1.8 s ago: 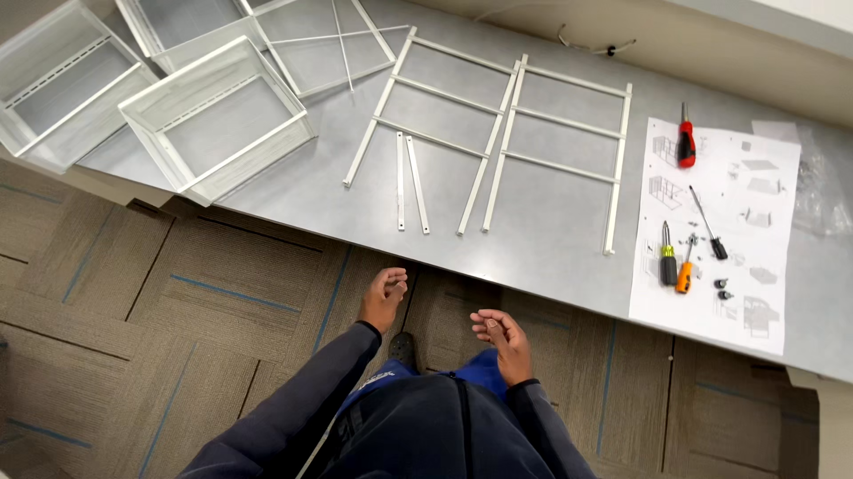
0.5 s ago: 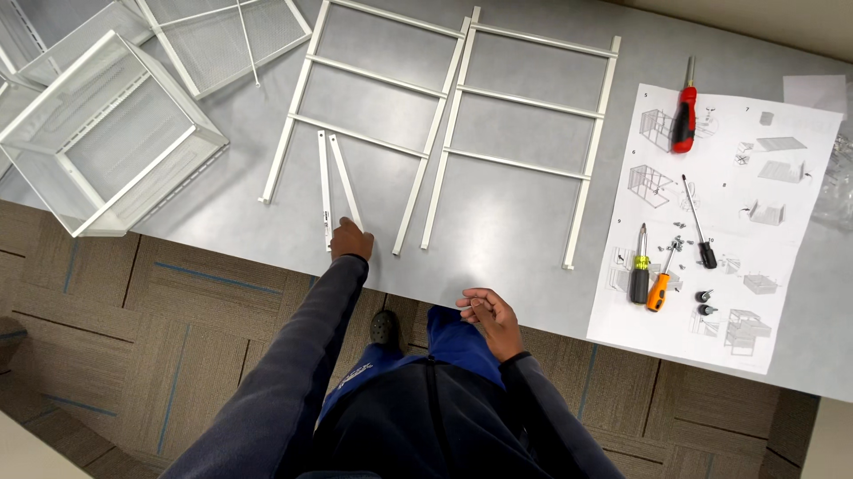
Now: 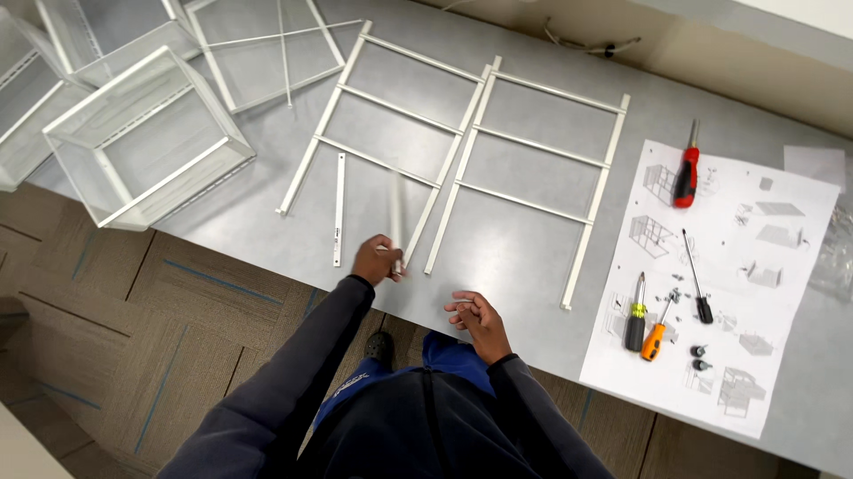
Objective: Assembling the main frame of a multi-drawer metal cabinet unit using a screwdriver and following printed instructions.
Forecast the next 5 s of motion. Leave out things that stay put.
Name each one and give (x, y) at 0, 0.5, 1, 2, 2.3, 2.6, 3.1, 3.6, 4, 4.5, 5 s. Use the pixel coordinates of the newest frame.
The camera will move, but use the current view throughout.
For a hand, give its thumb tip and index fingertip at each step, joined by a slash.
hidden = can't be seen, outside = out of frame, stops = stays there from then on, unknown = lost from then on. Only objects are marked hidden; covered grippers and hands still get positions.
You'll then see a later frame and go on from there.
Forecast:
short white metal bar: (396, 220) (477, 230) (492, 162) (514, 236) (458, 257) (435, 259) (420, 266) (410, 265) (413, 260) (420, 262) (420, 262)
short white metal bar: (339, 209) (339, 209) (339, 209) (339, 209) (339, 209) (339, 209) (339, 209) (337, 210) (350, 210) (358, 206) (346, 214)
left hand: (401, 253)/(395, 250) (450, 296)/(450, 299) (454, 224)/(449, 208) (450, 263)/(456, 262) (413, 282)/(418, 271) (404, 280)/(408, 270) (428, 289)/(427, 269) (340, 260)/(342, 253) (354, 267)/(340, 255) (359, 258)/(357, 255) (324, 257)/(335, 266)
right hand: (461, 305)/(454, 294) (468, 267)/(473, 266) (486, 271)/(487, 268) (480, 238)/(471, 236) (447, 259)/(444, 258) (429, 265)/(428, 261) (421, 272)/(421, 268) (406, 270)/(413, 274) (410, 263)/(410, 262) (424, 290)/(437, 279) (348, 297)/(354, 287)

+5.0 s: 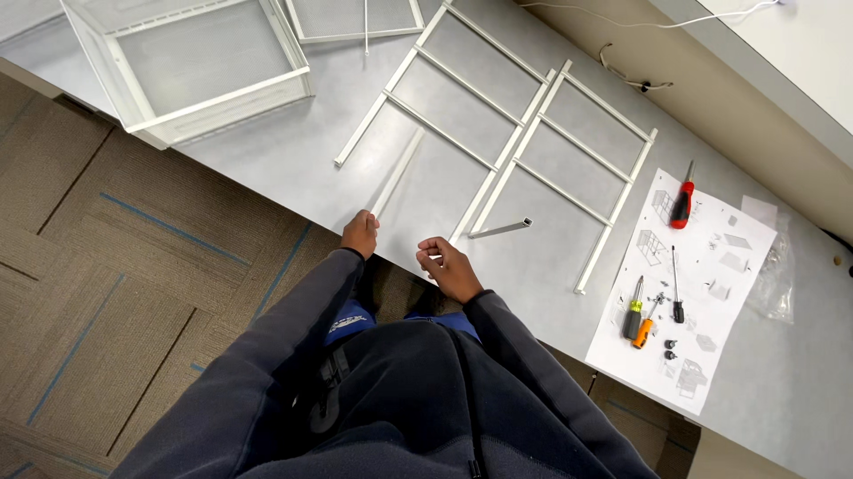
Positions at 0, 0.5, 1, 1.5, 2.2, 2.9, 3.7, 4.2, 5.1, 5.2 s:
short white metal bar: (396, 176) (507, 180) (673, 288) (675, 316) (637, 301) (647, 294) (640, 303) stops
white ladder-shaped side frame: (456, 104) (456, 104) (456, 104) (456, 104) (456, 104) (456, 104) (465, 107) (464, 101) (473, 110) (466, 110)
left hand: (370, 215)/(377, 226) (435, 241)/(439, 261) (550, 279)/(538, 307) (575, 324)/(573, 324) (619, 323)/(615, 321) (678, 311)/(683, 305) (451, 250)/(437, 242) (457, 241)/(444, 245) (494, 231)/(470, 248) (492, 238)/(466, 257)
right hand: (419, 257)/(421, 248) (515, 184)/(475, 168) (672, 289)/(643, 285) (664, 311)/(655, 308) (630, 298)/(622, 296) (615, 299)/(612, 309) (567, 335)/(559, 327) (546, 327)/(537, 323) (512, 195)/(484, 183) (508, 178)/(483, 169)

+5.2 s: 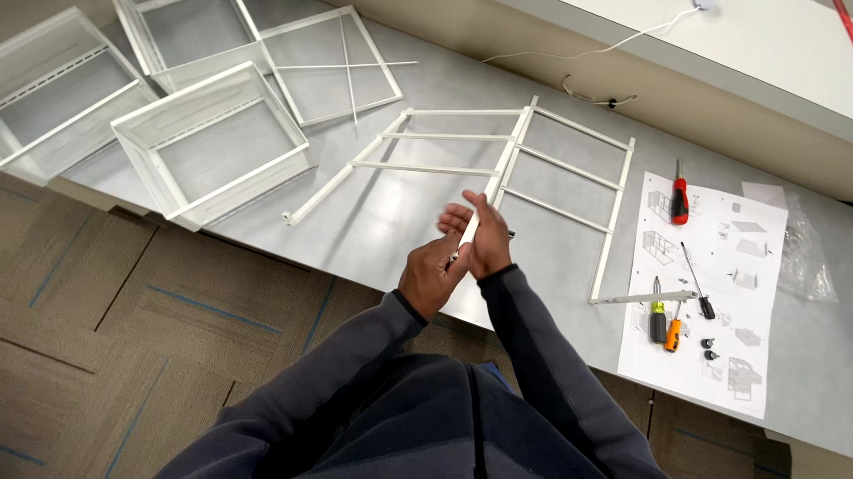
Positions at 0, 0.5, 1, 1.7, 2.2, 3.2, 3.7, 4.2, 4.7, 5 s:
white ladder-shaped side frame: (440, 148) (440, 127) (469, 125) (589, 178) (734, 148) (719, 124) (704, 135) (691, 135) (717, 131) (710, 134)
left hand: (471, 244)/(453, 266) (440, 272)/(419, 306) (441, 234)/(431, 201) (848, 450)/(755, 434) outside/(823, 357) (582, 184)/(582, 182) (567, 190)/(565, 188) (551, 184)/(559, 178) (543, 185)/(549, 199) (538, 194)/(539, 214)
right hand: (483, 195)/(463, 193) (447, 174)/(431, 184) (449, 189)/(436, 192) (599, 278)/(597, 266) (738, 275)/(702, 243) (785, 231)/(743, 245) (762, 236)/(721, 249) (746, 234)/(713, 249) stops

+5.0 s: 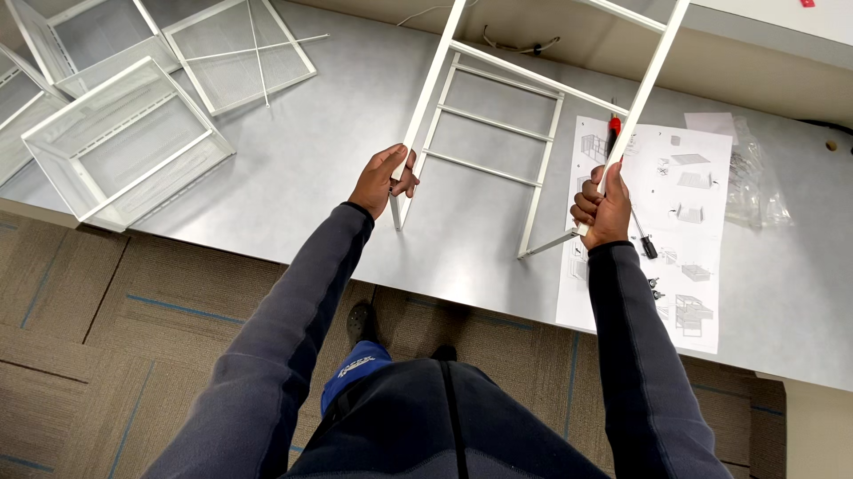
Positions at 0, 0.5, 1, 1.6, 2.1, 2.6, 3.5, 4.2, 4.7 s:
white ladder-shaped side frame: (549, 56) (535, 62) (530, 65) (529, 57) (524, 73) (515, 94) (512, 98) (508, 113) (494, 127)
left hand: (403, 146)/(412, 167) (398, 158)/(410, 178) (395, 163)/(410, 180) (403, 172)/(410, 193) (402, 187)/(408, 205) (398, 204)/(402, 222) (399, 203)/(404, 218) (392, 198)/(397, 212) (378, 204)/(383, 218)
right hand: (621, 160)/(597, 180) (614, 159)/(591, 179) (611, 159)/(589, 179) (604, 167)/(584, 185) (598, 179)/(580, 198) (590, 197)/(574, 217) (574, 202)/(569, 218) (577, 262)/(572, 262) (617, 281)/(618, 279)

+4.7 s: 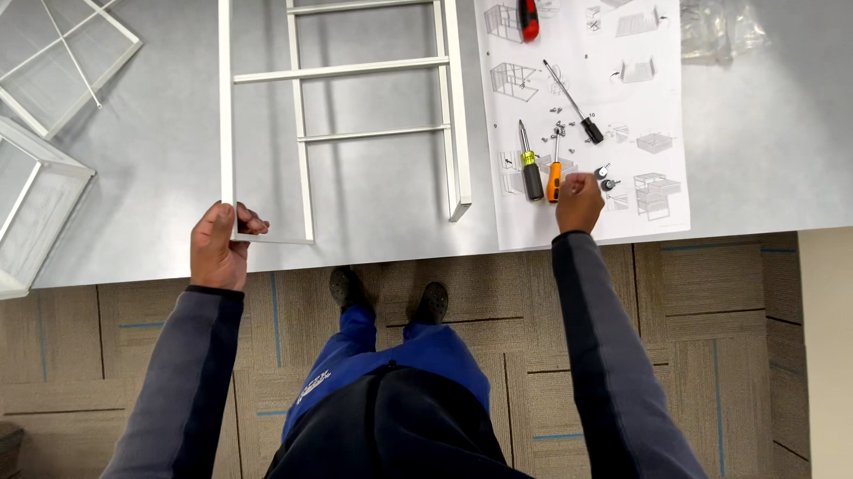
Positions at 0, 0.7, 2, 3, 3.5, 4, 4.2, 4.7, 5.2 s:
white ladder-shaped side frame: (340, 53) (338, 69) (350, 75) (335, 51) stops
yellow-green and black screwdriver: (529, 161) (529, 161) (529, 161) (529, 161) (529, 161) (528, 160) (533, 158) (555, 122) (555, 125)
small metal screw: hidden hidden hidden (473, 216) (450, 245) (417, 276) (413, 283) (395, 293) (382, 292)
left hand: (225, 205)/(245, 217) (220, 206)/(240, 220) (235, 212)/(230, 205) (472, 218)/(473, 222) (453, 239)/(454, 249) (414, 276)/(420, 283) (410, 282)/(415, 289) (389, 288)/(396, 298) (380, 287)/(388, 296)
right hand: (567, 183)/(568, 181) (546, 179)/(566, 170) (551, 145)/(548, 148) (473, 215)/(474, 224) (523, 174)/(528, 178) (526, 181)/(537, 166) (531, 174)/(545, 161) (561, 128)/(567, 122) (552, 134)/(556, 127)

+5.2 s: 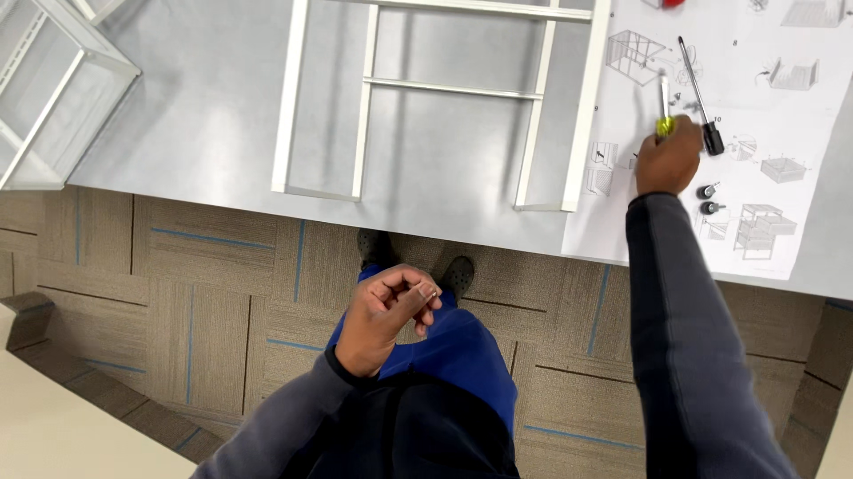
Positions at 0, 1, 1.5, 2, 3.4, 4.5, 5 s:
yellow-green and black screwdriver: (665, 125) (310, 320) (256, 337) (276, 296) (263, 250) (292, 286) (296, 281)
small metal screw: (432, 291) (298, 244) (278, 249) (319, 214) hidden hidden hidden
left hand: (430, 286)/(437, 297) (276, 228)/(299, 234) (269, 243)/(286, 247) (311, 207)/(329, 213) (301, 129)/(322, 123) (310, 176)/(329, 155) (319, 173)/(336, 153)
right hand: (656, 134)/(665, 128) (307, 305)/(311, 260) (256, 323)/(265, 294) (273, 276)/(277, 274) (258, 227)/(264, 242) (306, 256)/(298, 271) (300, 258)/(305, 268)

